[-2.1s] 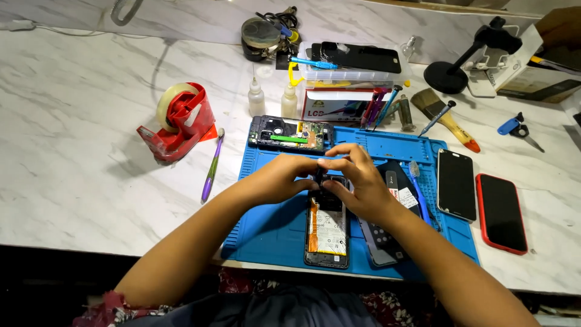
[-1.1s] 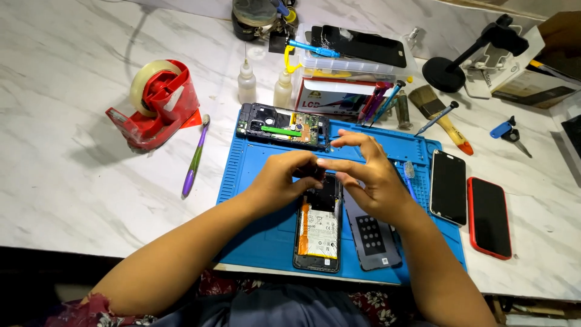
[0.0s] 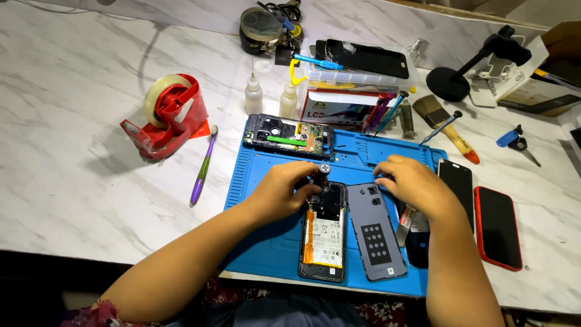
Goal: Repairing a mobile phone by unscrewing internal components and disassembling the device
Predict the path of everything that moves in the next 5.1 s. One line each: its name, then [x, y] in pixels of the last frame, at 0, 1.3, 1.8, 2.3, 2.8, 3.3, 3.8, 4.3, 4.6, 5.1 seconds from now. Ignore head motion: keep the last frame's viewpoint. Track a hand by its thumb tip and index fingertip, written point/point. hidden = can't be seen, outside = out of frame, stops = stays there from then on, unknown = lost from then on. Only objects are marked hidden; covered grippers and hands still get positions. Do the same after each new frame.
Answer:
dark precision screwdriver: [324, 175] [323, 183] [318, 184] [324, 179] [324, 182] [334, 180] [365, 187] stops
left hand: [319, 186]/[322, 180] [320, 195]/[323, 187] [327, 203]/[320, 180] [301, 154]/[323, 147] [298, 150]/[315, 152] [312, 204]/[310, 198] [320, 204]/[317, 202] [324, 216]/[320, 216] [327, 208]/[323, 209] [317, 200]/[319, 199]
right hand: [380, 182]/[376, 173] [325, 188]/[324, 175] [324, 189]/[318, 175] [328, 185]/[323, 168] [315, 194]/[320, 167] [326, 187]/[345, 161] [355, 197]/[378, 172] stops

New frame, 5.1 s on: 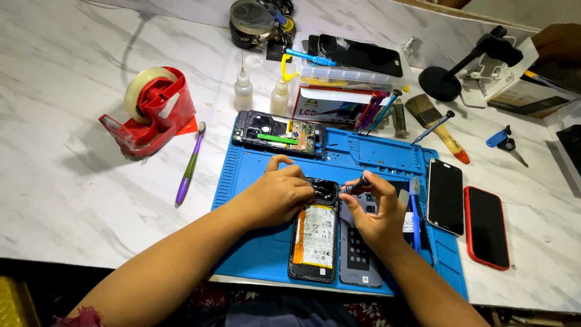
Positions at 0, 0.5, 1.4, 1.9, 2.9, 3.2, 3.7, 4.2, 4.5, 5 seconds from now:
dark precision screwdriver: [355, 186] [351, 185] [338, 197] [344, 190] [335, 192] [336, 194] [349, 187] [341, 192] stops
left hand: [307, 199]/[309, 199] [307, 200]/[311, 199] [311, 205]/[312, 202] [360, 254]/[357, 255] [337, 200]/[336, 187] [338, 199]/[340, 186] [310, 196]/[337, 156] [309, 199]/[340, 154] [312, 202]/[343, 157] [307, 193]/[336, 158]
right hand: [344, 195]/[369, 172] [339, 195]/[361, 173] [330, 202]/[333, 188] [339, 200]/[350, 175] [342, 202]/[342, 180] [341, 204]/[341, 183] [351, 200]/[351, 176] stops

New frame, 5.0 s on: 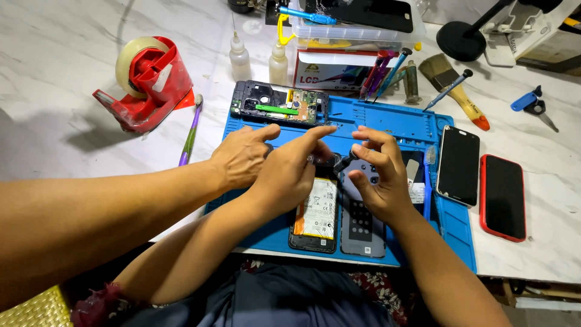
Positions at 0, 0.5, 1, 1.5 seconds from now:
dark precision screwdriver: [345, 162] [343, 163] [356, 155] [367, 159]
left hand: [307, 165]/[336, 127] [296, 159]/[320, 141] [288, 150]/[295, 137] [266, 129]/[270, 133]
right hand: [349, 172]/[351, 146] [344, 175]/[349, 148] [347, 165]/[369, 142] [357, 170]/[390, 149]

